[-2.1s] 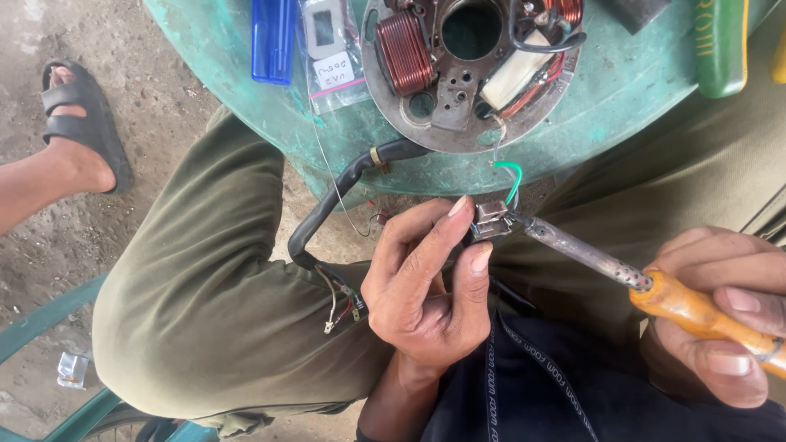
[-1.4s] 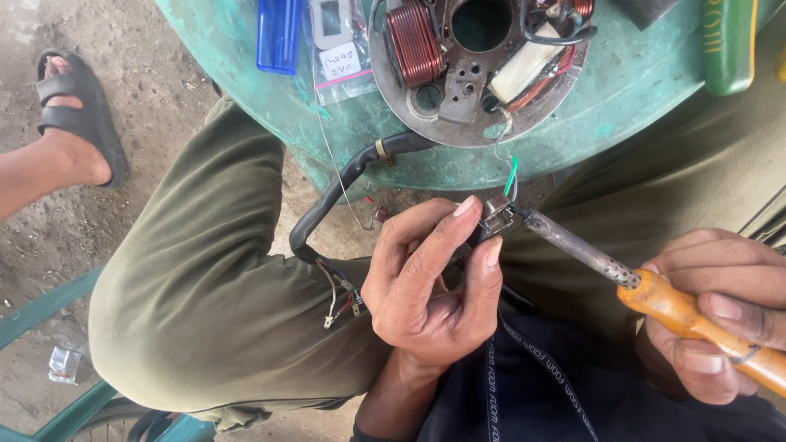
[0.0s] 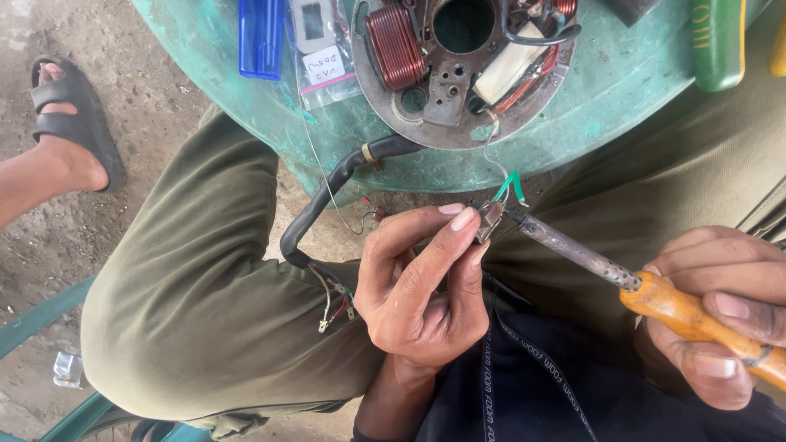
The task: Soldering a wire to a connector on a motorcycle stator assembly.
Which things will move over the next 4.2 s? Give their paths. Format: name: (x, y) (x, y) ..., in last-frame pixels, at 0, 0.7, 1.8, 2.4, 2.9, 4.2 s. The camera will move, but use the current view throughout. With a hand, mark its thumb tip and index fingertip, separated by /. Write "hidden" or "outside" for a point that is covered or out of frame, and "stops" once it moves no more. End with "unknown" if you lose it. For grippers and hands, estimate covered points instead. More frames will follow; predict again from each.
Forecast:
small black and metal connector with green wire: (488, 220) (489, 219) (481, 207) stops
left hand: (470, 244)/(463, 221) (468, 244)/(464, 221) (458, 228)/(457, 202) stops
right hand: (726, 353)/(738, 306) (737, 366)/(722, 303) (745, 365)/(723, 287) (724, 355)/(709, 289) (716, 353)/(708, 294) (723, 362)/(707, 298)

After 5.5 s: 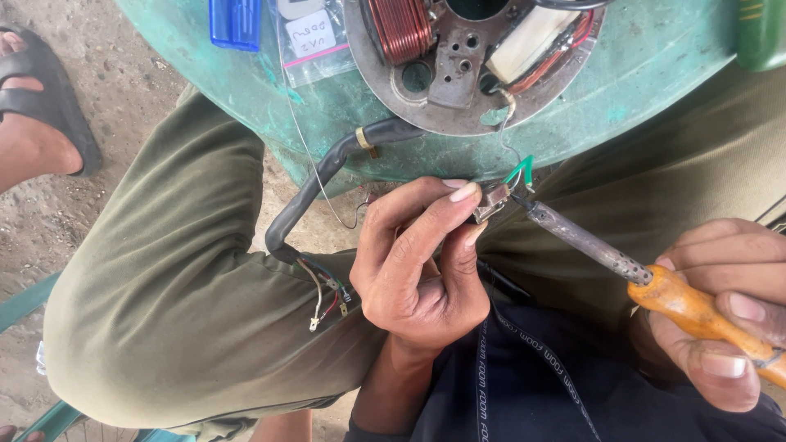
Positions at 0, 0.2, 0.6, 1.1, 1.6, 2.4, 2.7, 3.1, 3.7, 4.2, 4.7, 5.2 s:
orange-handled soldering iron: (651, 282) (652, 283) (654, 284) (651, 283) (676, 286) (756, 257) outside (670, 287) (652, 289) stops
small black and metal connector with green wire: (491, 201) (492, 200) (494, 201) (492, 200) (490, 206) (483, 224) (484, 235) (480, 232) (483, 228) (487, 214) stops
left hand: (464, 228)/(465, 194) (465, 225)/(466, 193) (466, 227)/(466, 193) (465, 225)/(468, 194) (464, 228)/(464, 200) (466, 242)/(456, 219) (471, 254)/(451, 232) (473, 251)/(453, 231) (469, 250)/(458, 231) (468, 239)/(459, 215) (465, 235)/(456, 214) (460, 237)/(456, 213)
right hand: (749, 378)/(736, 303) (752, 384)/(737, 303) (751, 378)/(738, 302) (748, 376)/(735, 303) (772, 389)/(752, 300) outside/(731, 295) (714, 267)/outside outside/(756, 302) (772, 377)/(737, 303) (778, 381)/(744, 300) (770, 380)/(734, 299) (770, 382)/(739, 305)

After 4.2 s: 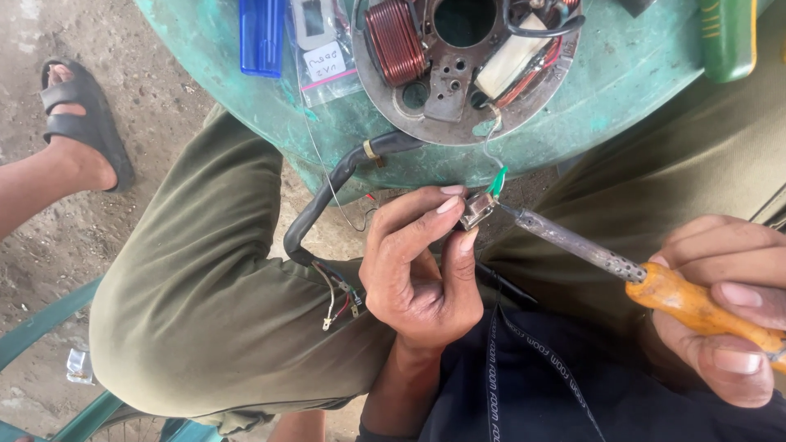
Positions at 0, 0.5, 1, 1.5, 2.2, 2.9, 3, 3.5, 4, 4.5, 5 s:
left hand: (462, 232)/(453, 211) (458, 229)/(451, 210) (454, 230)/(451, 210) (454, 229)/(450, 210) (454, 229)/(448, 211) (453, 230)/(449, 209) (452, 230)/(449, 209) (453, 230)/(449, 209) (457, 229)/(449, 209) (476, 234)/(458, 220) (480, 234)/(462, 224)
right hand: (766, 368)/(730, 290) (758, 367)/(721, 290) (759, 370)/(726, 295) (756, 371)/(723, 296) (758, 374)/(723, 297) (754, 377)/(723, 300) (752, 384)/(719, 300) (751, 378)/(723, 304) (755, 379)/(728, 297) (749, 383)/(722, 302) (741, 388)/(717, 310)

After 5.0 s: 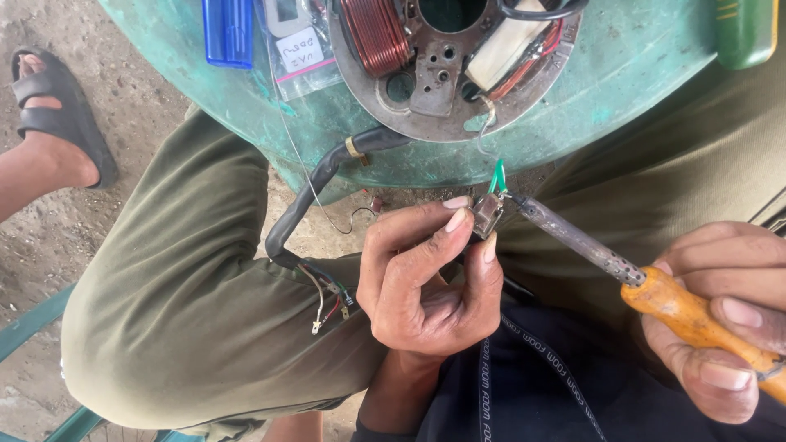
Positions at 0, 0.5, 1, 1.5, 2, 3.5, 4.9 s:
orange-handled soldering iron: (645, 285) (640, 282) (643, 281) (636, 288) (630, 293) (629, 298) (622, 300)
left hand: (481, 235)/(461, 225) (482, 227)/(463, 218) (479, 228)/(464, 221) (483, 229)/(466, 222) (489, 229)/(469, 221) (493, 230)/(475, 224) (495, 228)/(479, 223)
right hand: (754, 391)/(730, 310) (748, 384)/(729, 308) (752, 386)/(726, 305) (733, 400)/(721, 318) (716, 391)/(721, 328) (714, 402)/(699, 338) (687, 412)/(693, 338)

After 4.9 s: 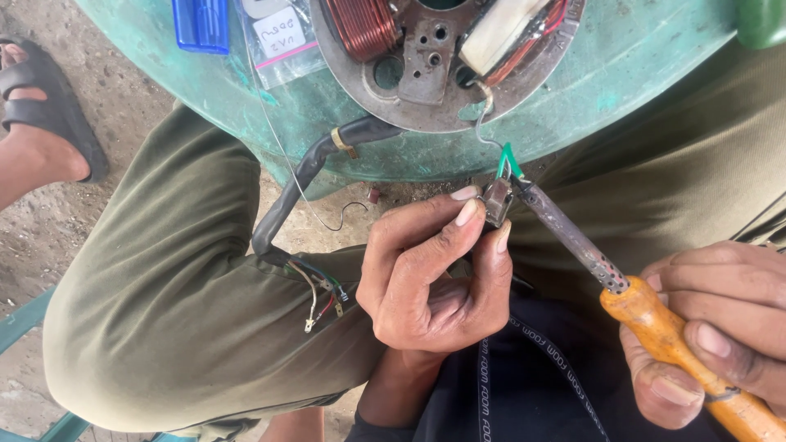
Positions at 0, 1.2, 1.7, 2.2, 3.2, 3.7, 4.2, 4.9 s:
orange-handled soldering iron: (624, 293) (628, 300) (697, 302) (676, 286) outside outside (494, 136) (508, 138)
small black and metal connector with green wire: (496, 203) (492, 202) (473, 204) (467, 202) (464, 219) (449, 226) (449, 218) (449, 213)
left hand: (491, 222)/(474, 216) (488, 223)/(469, 215) (465, 226)/(441, 205) (453, 224)/(435, 199) (450, 246)/(435, 218) (430, 253)/(421, 207) (427, 243)/(421, 200) (423, 238)/(421, 193)
right hand: (690, 409)/(697, 332) (690, 414)/(692, 333) (780, 431)/(734, 330) outside/(741, 318) outside/(750, 262) (707, 217)/(626, 196) (505, 235)/(495, 272) (503, 235)/(504, 278)

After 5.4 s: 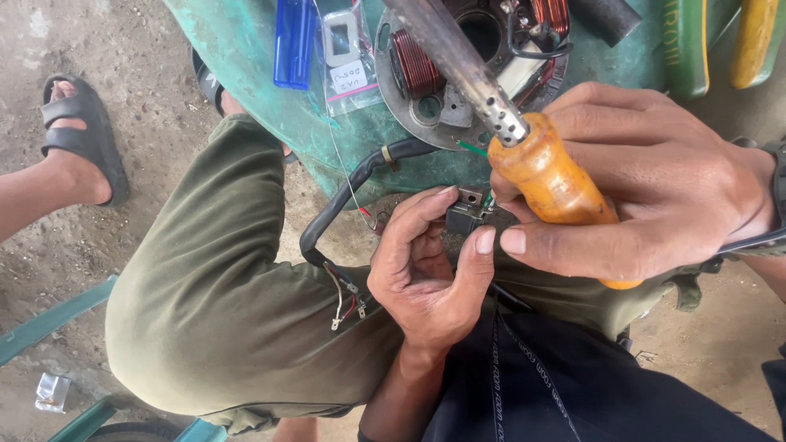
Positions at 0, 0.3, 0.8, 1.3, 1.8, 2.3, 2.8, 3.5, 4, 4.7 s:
orange-handled soldering iron: (518, 140) (514, 144) (516, 145) (517, 147) (712, 109) (659, 253) (625, 255) (622, 261) stops
left hand: (486, 232)/(447, 198) (486, 233)/(449, 196) (486, 234)/(448, 198) (488, 235)/(448, 197) (477, 231)/(438, 192) (475, 224)/(441, 186) (471, 223)/(439, 186) stops
right hand: (509, 234)/(518, 235) (503, 234)/(520, 238) (520, 237)/(526, 241) (519, 240)/(528, 241) (659, 245)/(613, 175) (719, 256)/(655, 273) (689, 301)/(718, 263) (708, 319)/(707, 266) (703, 317)/(702, 265) (704, 316)/(698, 263)

